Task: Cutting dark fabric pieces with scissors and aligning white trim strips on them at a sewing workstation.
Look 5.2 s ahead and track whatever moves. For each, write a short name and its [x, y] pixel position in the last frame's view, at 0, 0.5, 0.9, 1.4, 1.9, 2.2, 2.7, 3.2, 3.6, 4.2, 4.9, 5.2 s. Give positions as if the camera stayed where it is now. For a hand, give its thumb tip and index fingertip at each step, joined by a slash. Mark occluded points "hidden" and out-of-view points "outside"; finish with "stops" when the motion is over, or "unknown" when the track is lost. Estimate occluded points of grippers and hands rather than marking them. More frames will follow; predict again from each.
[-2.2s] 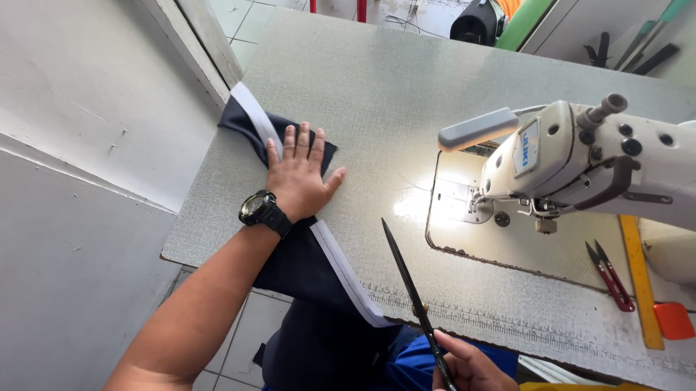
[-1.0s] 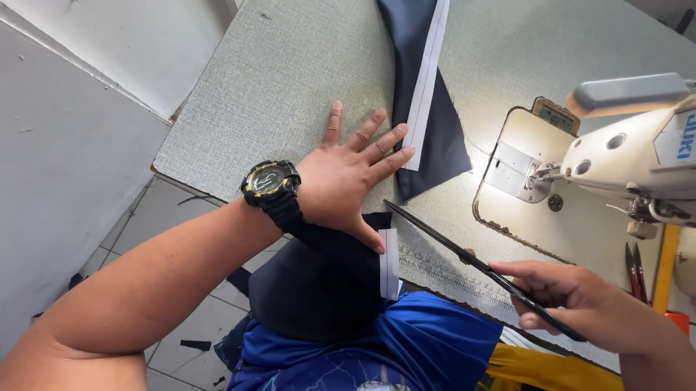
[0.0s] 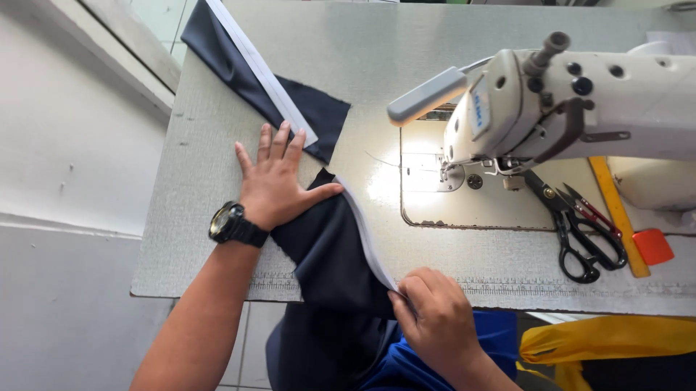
large black tailor scissors: [565, 217] [565, 217] [565, 217] [547, 246] [493, 371] [460, 352] [455, 345] [454, 346] [450, 341] [437, 319] outside [559, 291]
dark fabric piece with white trim: [337, 255] [379, 267] [353, 260] [342, 255] [346, 261] [343, 273] [338, 277] [340, 280] [339, 287] [348, 300] outside outside
dark fabric piece with white trim: [264, 85] [267, 161] stops
left hand: [339, 186]/[302, 132] [325, 251]/[318, 237] [381, 299]/[382, 254] [354, 276]/[366, 253] [365, 299]/[361, 300] [365, 311]/[354, 321] [361, 317]/[352, 324] [363, 322]/[353, 328] [362, 327]/[355, 335] [369, 345]/[361, 353] outside outside
right hand: [397, 292]/[411, 296] [403, 328]/[405, 319] [522, 296]/[520, 269] [566, 309]/[576, 267] outside outside/[478, 374] outside/[476, 370] outside/[478, 371] outside/[471, 362] outside/[449, 336] outside [555, 351]/[565, 309]

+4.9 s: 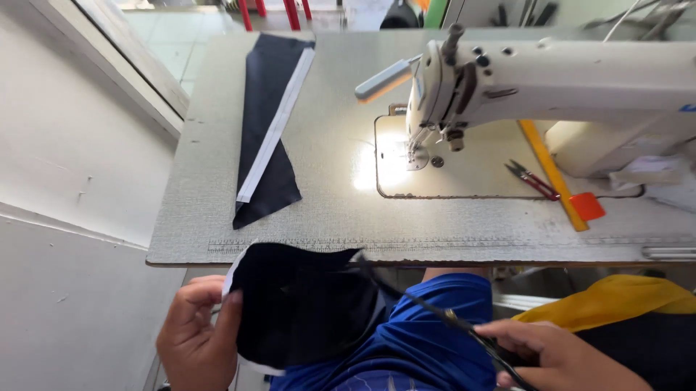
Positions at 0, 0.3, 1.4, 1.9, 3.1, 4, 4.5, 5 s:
large black tailor scissors: [448, 317] [505, 228] [513, 180] stops
dark fabric piece with white trim: [299, 304] [337, 344] [338, 344] [350, 315] [392, 343] [369, 348] [381, 358] [358, 297]
left hand: [240, 292]/[233, 293] [318, 351]/[322, 345] [262, 313]/[354, 289] [345, 335]/[352, 289] [412, 355]/[399, 349] [393, 362]/[397, 349] [382, 355]/[380, 347] [365, 193]/[359, 192]
right hand: [489, 370]/[467, 324] [508, 283]/[515, 251] [353, 370]/[358, 367] [384, 309]/[385, 307] [430, 339]/[443, 324] [396, 349]/[421, 337] [389, 332]/[398, 325] [385, 349]/[381, 335]

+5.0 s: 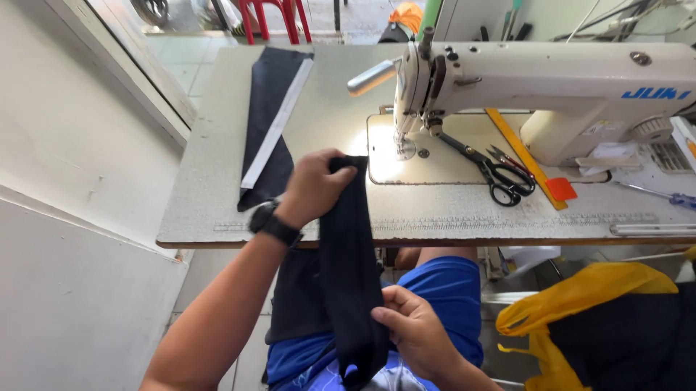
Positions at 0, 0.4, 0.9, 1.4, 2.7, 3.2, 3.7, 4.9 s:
dark fabric piece with white trim: [350, 266] [382, 250] [384, 207] [382, 196] [382, 191] [381, 190] [381, 188] [388, 225]
left hand: [355, 173]/[350, 173] [388, 176]/[382, 177] [394, 187]/[396, 162] [393, 184]/[393, 160] [394, 177]/[390, 151] [394, 174]/[389, 148] [394, 175]/[389, 146] [391, 205]/[393, 177]
right hand: [374, 314]/[371, 303] [408, 205]/[411, 191] [396, 191]/[403, 167] [395, 190]/[401, 167] [401, 192]/[406, 160] [401, 191]/[405, 160] [400, 184]/[405, 158] [407, 295]/[398, 290]

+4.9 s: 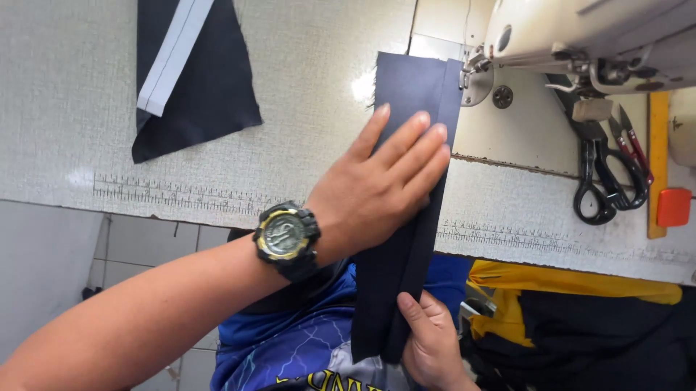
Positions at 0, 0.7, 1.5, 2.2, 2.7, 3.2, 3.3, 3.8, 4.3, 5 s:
dark fabric piece with white trim: [405, 206] [399, 191] [399, 193] [405, 205] [418, 192] [416, 188] [419, 188] [418, 181] [423, 126] [421, 144]
left hand: [424, 197]/[441, 150] [421, 203]/[434, 150] [415, 254]/[436, 150] [406, 274]/[427, 259] [451, 320]/[464, 250] [434, 192]/[429, 116] [445, 186]/[448, 113] [441, 197]/[452, 108] [450, 132]/[462, 32] [420, 207]/[430, 152]
right hand: [402, 296]/[391, 279] [404, 289]/[390, 292] [401, 295]/[387, 296] [453, 332]/[440, 328] [448, 273]/[438, 242] [457, 253]/[440, 242] [459, 253]/[441, 242] [462, 246]/[444, 234] [466, 182]/[449, 168] [456, 240]/[434, 229]

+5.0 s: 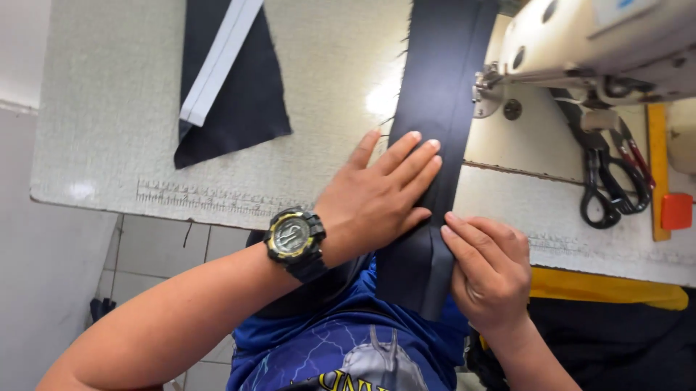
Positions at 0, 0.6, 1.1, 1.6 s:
dark fabric piece with white trim: [430, 152] [436, 151] [445, 142] [442, 147]
left hand: [429, 211]/[438, 160] [414, 280]/[435, 238] [452, 219]/[466, 178] [454, 200]/[464, 135]
right hand: [464, 240]/[443, 230] [465, 241]/[453, 233] [475, 252]/[455, 244] [476, 256]/[454, 244]

